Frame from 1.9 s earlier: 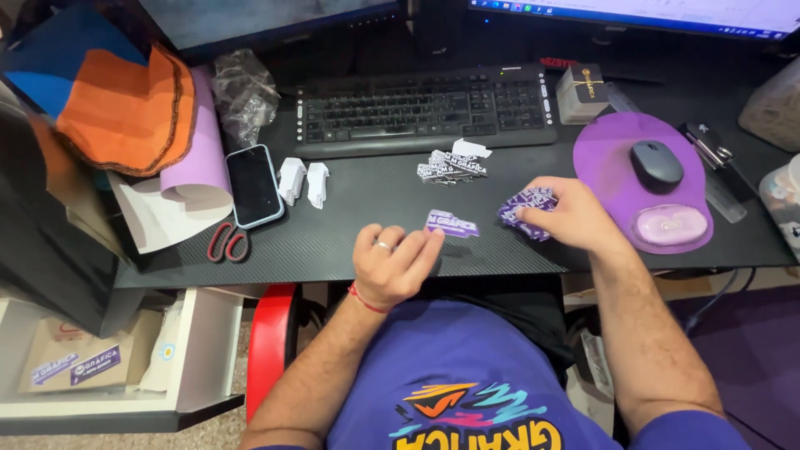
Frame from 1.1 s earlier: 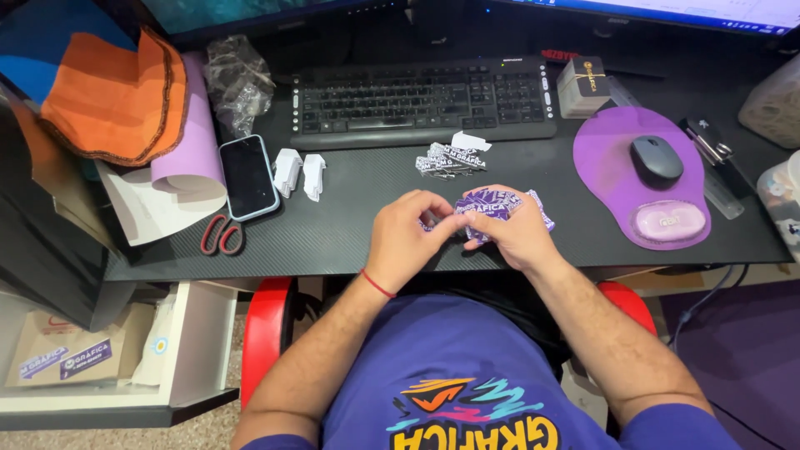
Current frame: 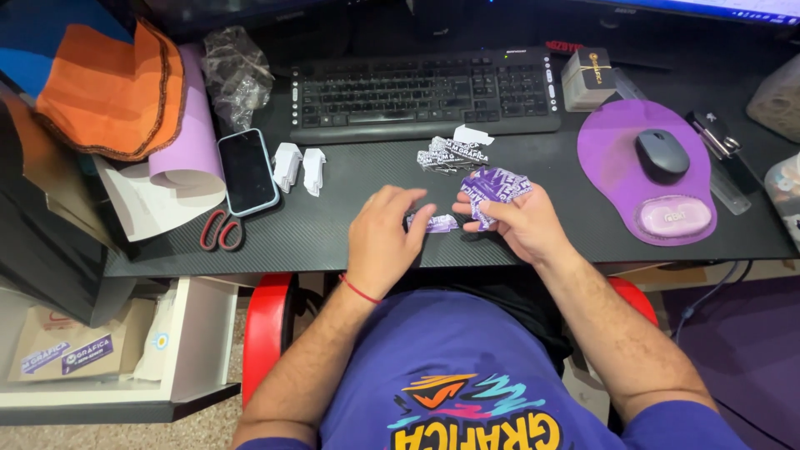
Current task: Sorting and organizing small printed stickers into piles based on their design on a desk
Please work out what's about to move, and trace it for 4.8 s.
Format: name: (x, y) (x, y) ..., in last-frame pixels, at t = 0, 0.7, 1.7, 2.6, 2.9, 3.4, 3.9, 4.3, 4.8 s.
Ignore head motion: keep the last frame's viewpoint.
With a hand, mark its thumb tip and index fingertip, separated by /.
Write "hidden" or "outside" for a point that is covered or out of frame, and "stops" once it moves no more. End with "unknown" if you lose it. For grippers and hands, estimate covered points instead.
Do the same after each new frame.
purple sticker: hidden (471, 200) (442, 189) (442, 190) (442, 191) (439, 186) (399, 179) (398, 191) (395, 192)
left hand: (430, 207)/(423, 196) (450, 210)/(454, 179) (450, 193)/(444, 191) (450, 195)/(442, 193) (450, 195)/(444, 193) (446, 195)/(439, 185) (399, 181)/(399, 172) (393, 197)/(375, 186) (460, 194)/(450, 190)
right hand: (477, 209)/(472, 184) (478, 199)/(489, 182) (479, 197)/(484, 186) (478, 200)/(485, 187) (478, 200)/(484, 187) (480, 200)/(482, 188) (482, 204)/(480, 186) (479, 203)/(482, 183) (467, 208)/(474, 186)

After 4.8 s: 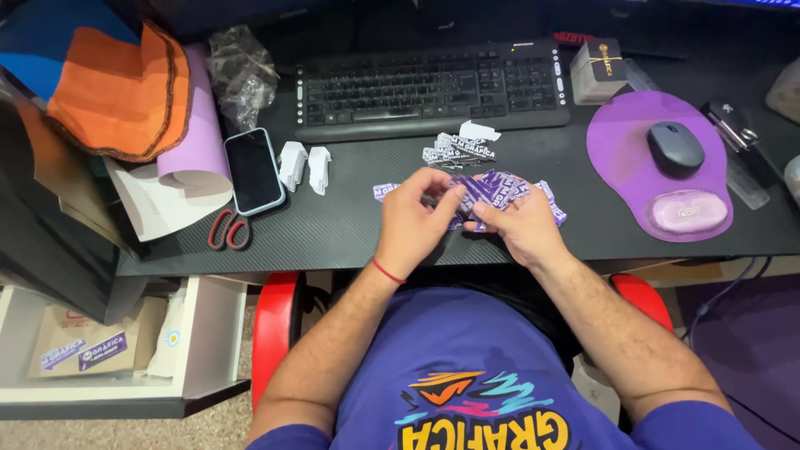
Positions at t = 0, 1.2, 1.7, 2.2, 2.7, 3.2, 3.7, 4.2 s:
purple sticker: (465, 195) (399, 170) (394, 185) (399, 187) (393, 185) hidden hidden hidden
purple sticker: hidden hidden hidden hidden (472, 193) (456, 187) (420, 179) (408, 183)
left hand: (462, 190)/(453, 187) (383, 176)/(380, 148) (380, 193)/(375, 177) (399, 187)/(393, 173) (466, 213)/(460, 192) (436, 184)/(442, 172) (396, 177)/(400, 160) (388, 183)/(389, 168)

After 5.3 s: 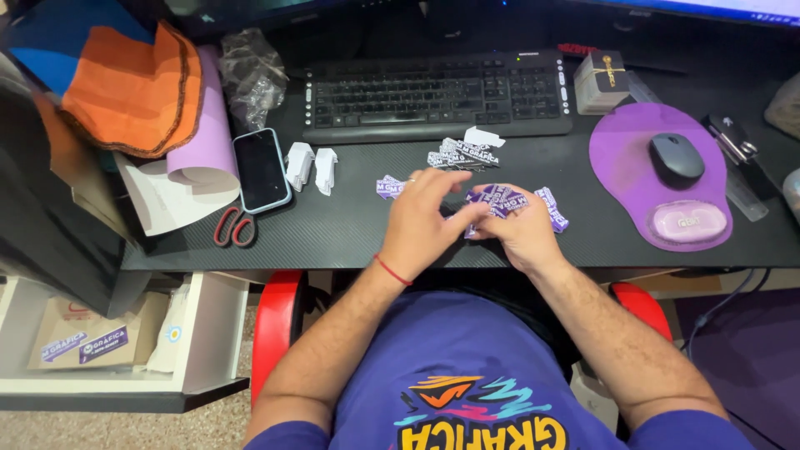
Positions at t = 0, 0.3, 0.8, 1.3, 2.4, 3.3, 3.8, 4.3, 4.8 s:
bunch of purple stickers: (498, 202) (497, 203) (494, 201) (501, 193) (496, 196) (500, 199) (507, 190) stops
purple sticker: hidden hidden (461, 214) (438, 182) (405, 187) (391, 182) stops
purple sticker: hidden hidden hidden hidden hidden (462, 200) (446, 200) stops
left hand: (484, 208)/(470, 178) (476, 203)/(479, 186) (456, 199)/(465, 186) (423, 182)/(415, 162) (393, 184)/(389, 171) (452, 196)/(456, 178) (427, 203)/(433, 185) (432, 207)/(432, 185) (433, 210)/(433, 188)
right hand: (471, 219)/(479, 191) (466, 217)/(475, 195) (476, 205)/(481, 194) (481, 202)/(481, 193) (480, 204)/(480, 193) (473, 207)/(479, 197) (497, 191)/(499, 184) stops

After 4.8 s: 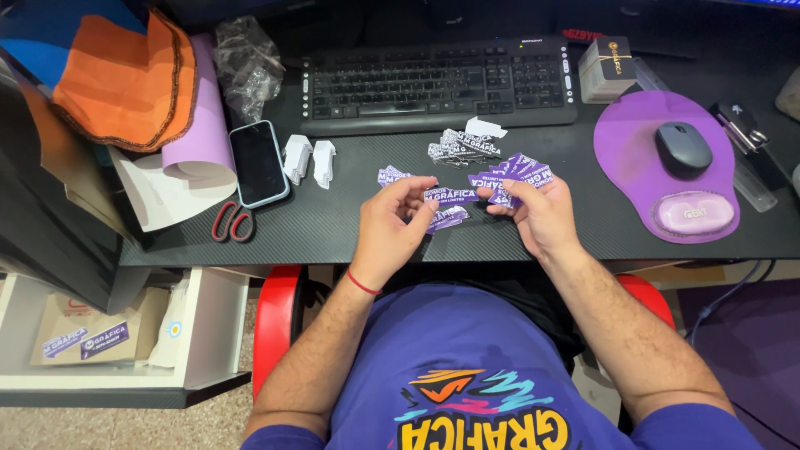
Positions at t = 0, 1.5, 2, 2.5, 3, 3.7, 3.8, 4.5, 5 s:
bunch of purple stickers: (511, 179) (498, 186) (498, 191) (503, 189) (504, 194) stops
purple sticker: (450, 196) (394, 183) (394, 183) hidden hidden hidden hidden hidden hidden
purple sticker: hidden hidden hidden (431, 183) (436, 192) (454, 194) stops
left hand: (433, 203)/(433, 180) (450, 216)/(436, 193) (465, 199)/(468, 190) (430, 196)/(447, 159) (431, 195)/(430, 180) (436, 207)/(443, 182) (437, 206)/(442, 179) (427, 202)/(423, 179) (427, 205)/(427, 184)
right hand: (501, 182)/(504, 174) (486, 190)/(488, 175) (475, 196)/(479, 184) (482, 189)/(482, 183) (484, 193)/(483, 189) (479, 199)/(479, 193) stops

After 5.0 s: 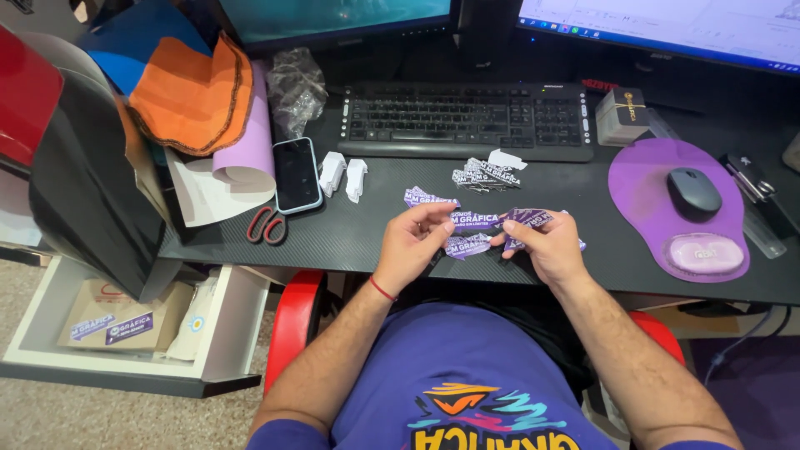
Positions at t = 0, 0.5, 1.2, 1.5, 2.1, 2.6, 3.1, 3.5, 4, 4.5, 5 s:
bunch of purple stickers: (528, 224) (525, 221) (526, 212) (521, 213) (518, 220) (517, 215) (517, 215) (517, 217) (516, 221) (516, 219) (510, 217)
purple sticker: (475, 220) (472, 232) (444, 202) (439, 202) (422, 200) hidden hidden hidden hidden hidden hidden
purple sticker: hidden hidden hidden hidden hidden (466, 214) (447, 200) (441, 202) (422, 197) hidden hidden
purple sticker: hidden hidden hidden hidden hidden hidden hidden hidden (493, 216) (472, 201) (441, 202)
left hand: (452, 225)/(453, 205) (453, 232)/(456, 224) (421, 198)/(431, 190) (417, 195)/(425, 188) (518, 215)/(522, 198) (460, 199)/(465, 186) (429, 204)/(433, 187) (427, 204)/(427, 186) (490, 219)/(490, 206) (454, 199)/(454, 188) (428, 198)/(423, 184)
right hand: (503, 226)/(502, 222) (503, 223)/(502, 220) (516, 218)/(509, 216) (514, 219)/(505, 216) (495, 233)/(499, 229) (509, 216)/(510, 222) (508, 215)/(509, 220) (507, 217)/(509, 221) (496, 224)/(499, 226) (513, 213)/(507, 217) (510, 216)/(506, 216)

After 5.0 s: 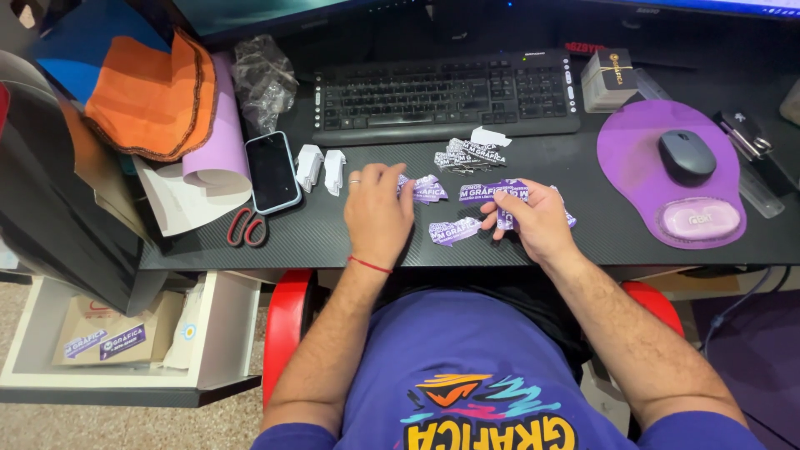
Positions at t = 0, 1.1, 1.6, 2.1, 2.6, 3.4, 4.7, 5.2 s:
purple sticker: (480, 191) (435, 181) (459, 229) stops
left hand: (409, 184)/(402, 170) (425, 187)/(427, 172) (448, 235)/(445, 225) (441, 215)/(414, 195) (419, 203)/(395, 184) (398, 190)/(398, 166) (408, 192)/(414, 171) (410, 195)/(415, 172)

